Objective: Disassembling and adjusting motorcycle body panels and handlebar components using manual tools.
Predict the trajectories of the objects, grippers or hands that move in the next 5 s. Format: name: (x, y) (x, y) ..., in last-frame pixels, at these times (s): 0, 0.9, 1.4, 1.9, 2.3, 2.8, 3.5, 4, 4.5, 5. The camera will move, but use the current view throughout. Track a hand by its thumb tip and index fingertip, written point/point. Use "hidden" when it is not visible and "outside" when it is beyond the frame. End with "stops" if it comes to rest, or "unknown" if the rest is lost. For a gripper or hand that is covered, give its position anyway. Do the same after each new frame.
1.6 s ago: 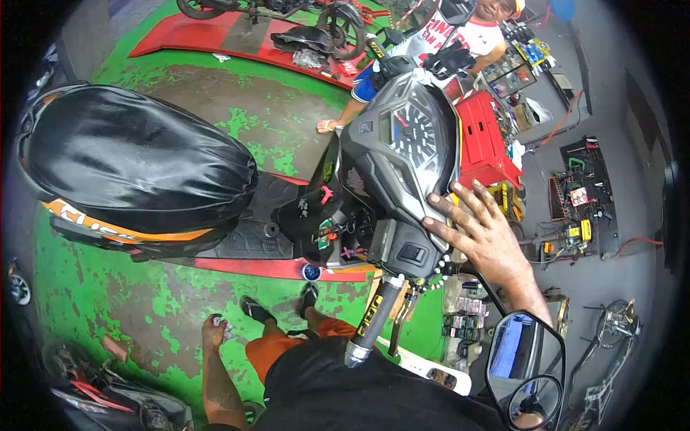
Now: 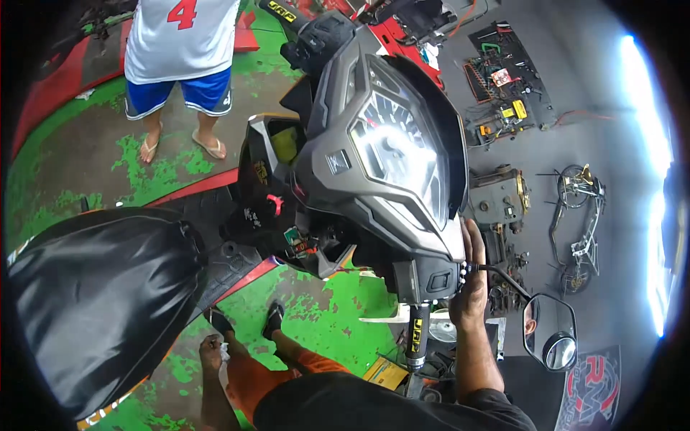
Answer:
white rag: (223, 350) (349, 204) (367, 210) (343, 227) (362, 228) (427, 253) (417, 244) (410, 245) (404, 242) (289, 226)
scooter handlebar assembly with speedometer and orange cowl: (388, 162) (376, 139) (379, 150) (387, 170) (406, 171) (434, 174) (418, 168) (416, 166) (408, 162) (365, 159)
left hand: (212, 339)/(213, 335) (470, 187)/(444, 182) (461, 195)/(454, 183) (388, 239)/(384, 188) (377, 229)/(397, 189) (438, 264)/(451, 213) (430, 261)/(434, 216) (420, 261)/(427, 215) (418, 260)/(421, 214) (308, 201)/(282, 155)
right hand: (483, 289)/(470, 226) (465, 247)/(461, 225) (464, 248)/(461, 227) (470, 245)/(457, 221) (464, 269)/(458, 220) (470, 265)/(457, 218) (432, 249)/(445, 207) (422, 247)/(440, 196) (433, 241)/(442, 186) (419, 141)/(393, 148)

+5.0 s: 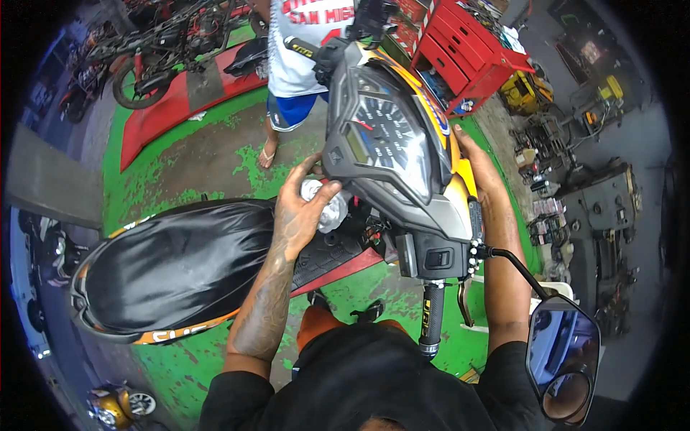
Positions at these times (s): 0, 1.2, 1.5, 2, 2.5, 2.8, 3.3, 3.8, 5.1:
white rag: (327, 206) (330, 204) (329, 210) (324, 213) (351, 376) hidden hidden hidden hidden
scooter handlebar assembly with speedometer and orange cowl: (397, 151) (412, 142) (411, 140) (390, 136) (365, 136) (411, 149) (394, 147) (391, 149) (382, 163)
left hand: (339, 187)/(320, 155) (354, 191)/(332, 153) (352, 191)/(331, 152) (339, 184)/(317, 153) (377, 338)/(356, 314) (419, 325)/(394, 296) (412, 323)/(398, 322) (418, 319)/(413, 326) (393, 333)/(379, 330)
right hand: (458, 128)/(438, 139) (458, 108)/(454, 121) (454, 111)/(454, 123) (438, 103)/(426, 122) (432, 115)/(407, 121) (437, 107)/(413, 107) (405, 90)/(403, 107) (420, 105)/(415, 109) (390, 80)/(366, 61)

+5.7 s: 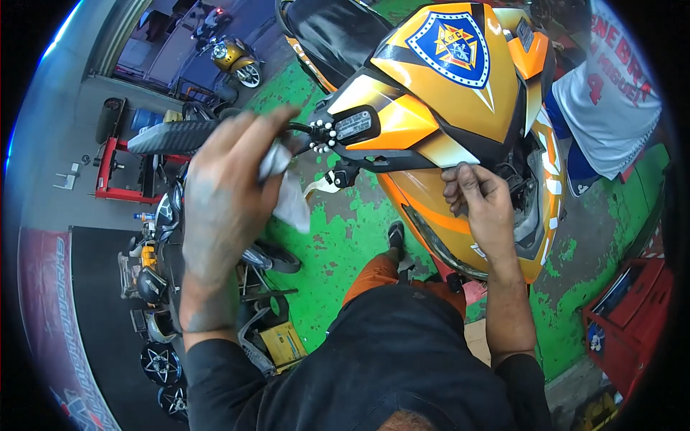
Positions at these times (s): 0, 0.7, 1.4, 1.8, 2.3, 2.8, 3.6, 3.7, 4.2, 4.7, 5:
white rag: (286, 189) (272, 166) (280, 159) (249, 280) (309, 147) (250, 166) (287, 172) (289, 172) (292, 174) (297, 173) (298, 163)
scooter handlebar assembly with speedometer and orange cowl: (442, 86) (438, 78) (451, 82) (455, 84) (473, 100) (464, 96) (472, 92) (468, 88) (438, 82) (442, 87) (423, 77)
left hand: (285, 156)/(292, 118) (345, 110)/(340, 83) (347, 106)/(337, 73) (264, 239)/(269, 207) (324, 151)/(323, 119) (273, 169)/(271, 166) (336, 148)/(340, 104) (336, 148)/(338, 104) (334, 144)/(336, 102) (333, 145)/(343, 105) (323, 134)/(339, 101)
right hand: (460, 170)/(447, 180) (506, 136)/(477, 156) (471, 181)/(432, 174) (430, 165)/(400, 159) (432, 148)/(398, 150) (430, 164)/(417, 158) (442, 183)/(432, 175) (452, 189)/(438, 176) (438, 195)/(450, 181) (438, 196)/(443, 184) (441, 200)/(459, 195)

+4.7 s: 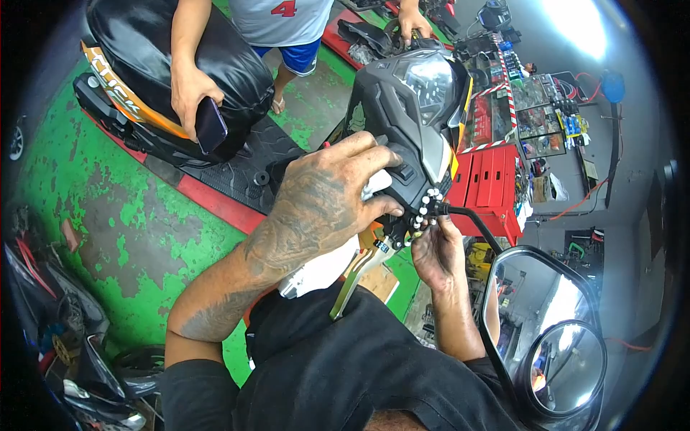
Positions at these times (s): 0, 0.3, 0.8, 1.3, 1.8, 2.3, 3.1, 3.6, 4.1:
white rag: (323, 266) (319, 252) (337, 168) (335, 173) (307, 192) (338, 115) (335, 156) (320, 132) (281, 141)
scooter handlebar assembly with speedometer and orange cowl: (415, 124) (413, 118) (412, 114) (409, 110) (409, 108) (404, 108) (413, 119) (432, 122) (436, 121)
left hand: (392, 212)/(392, 162) (376, 203)/(380, 155) (377, 201)/(363, 152) (375, 203)/(355, 170) (341, 148)/(345, 137) (349, 115)/(358, 90) (340, 142)/(349, 114) (336, 141)/(347, 119) (340, 142)/(352, 120)
right hand: (447, 213)/(430, 202) (454, 215)/(452, 206) (447, 179)/(421, 157) (441, 175)/(430, 165) (438, 196)/(428, 167) (461, 212)/(451, 172) (458, 195)/(452, 160) (490, 235)/(504, 224) (446, 318)/(453, 314)

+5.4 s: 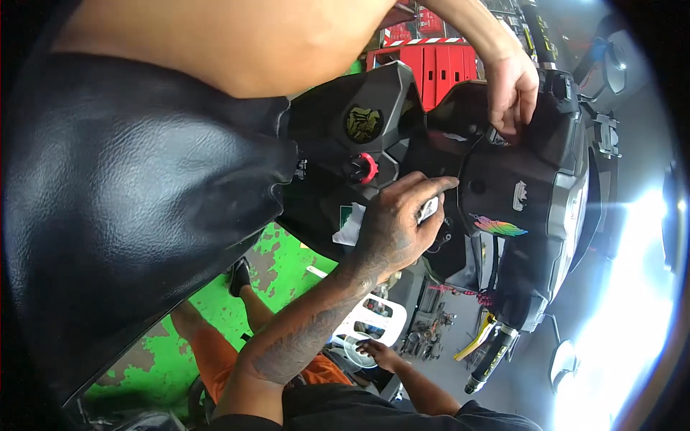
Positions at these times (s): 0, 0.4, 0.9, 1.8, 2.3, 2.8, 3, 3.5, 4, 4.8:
white rag: (351, 224) (387, 214) (489, 217) (234, 260) (191, 213) stops
small metal ring: hidden hidden hidden hidden hidden hidden hidden (209, 219) (202, 249) (224, 228)
left hand: (437, 201)/(451, 182) (458, 216)/(467, 189) (522, 241)/(533, 176) (250, 266)/(239, 256) (248, 248)/(246, 227) (211, 273)/(207, 263) (213, 262)/(211, 255) (233, 228)/(232, 221) (223, 255)/(221, 248) (225, 269)/(222, 268)
right hand: (364, 346)/(357, 346) (356, 344)/(350, 342) (346, 342)/(338, 336) (336, 355)/(331, 352) (342, 367)/(339, 363) (349, 355)/(344, 352) (344, 354)/(339, 345) (330, 325)/(325, 321) (329, 337)/(326, 336) (336, 331)/(333, 327)

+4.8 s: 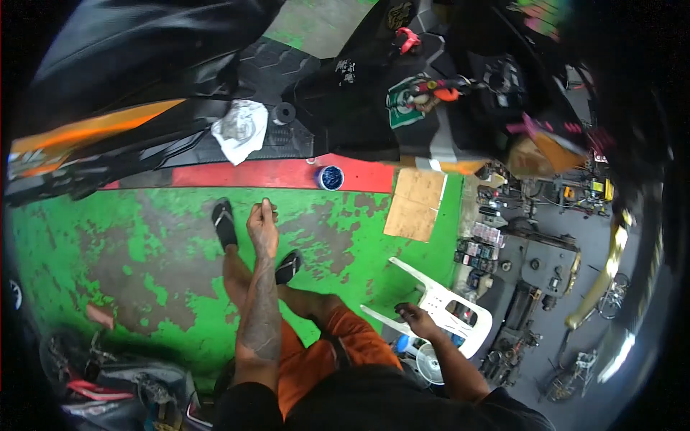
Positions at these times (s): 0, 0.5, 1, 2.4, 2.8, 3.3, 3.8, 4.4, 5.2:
black-handled screwdriver: hidden hidden hidden (410, 187) (407, 291) (270, 288) (275, 203) (385, 84) (471, 59)
small metal ring: (293, 187) (312, 164) (323, 163) (323, 163) (323, 163) hidden hidden hidden hidden
left hand: (274, 205)/(272, 205) (361, 215)/(356, 203) (246, 311)/(244, 308) (374, 318)/(362, 311) (377, 311)/(385, 288) (275, 317)/(259, 302) (252, 241)/(242, 217) (339, 110)/(346, 87) (424, 76)/(434, 57)
right hand: (402, 313)/(399, 309) (425, 293)/(424, 287) (406, 242)/(403, 240) (421, 210)/(420, 212) (440, 283)/(436, 277) (555, 369)/(610, 345) (434, 388)/(489, 355) (305, 429)/(454, 395) unknown

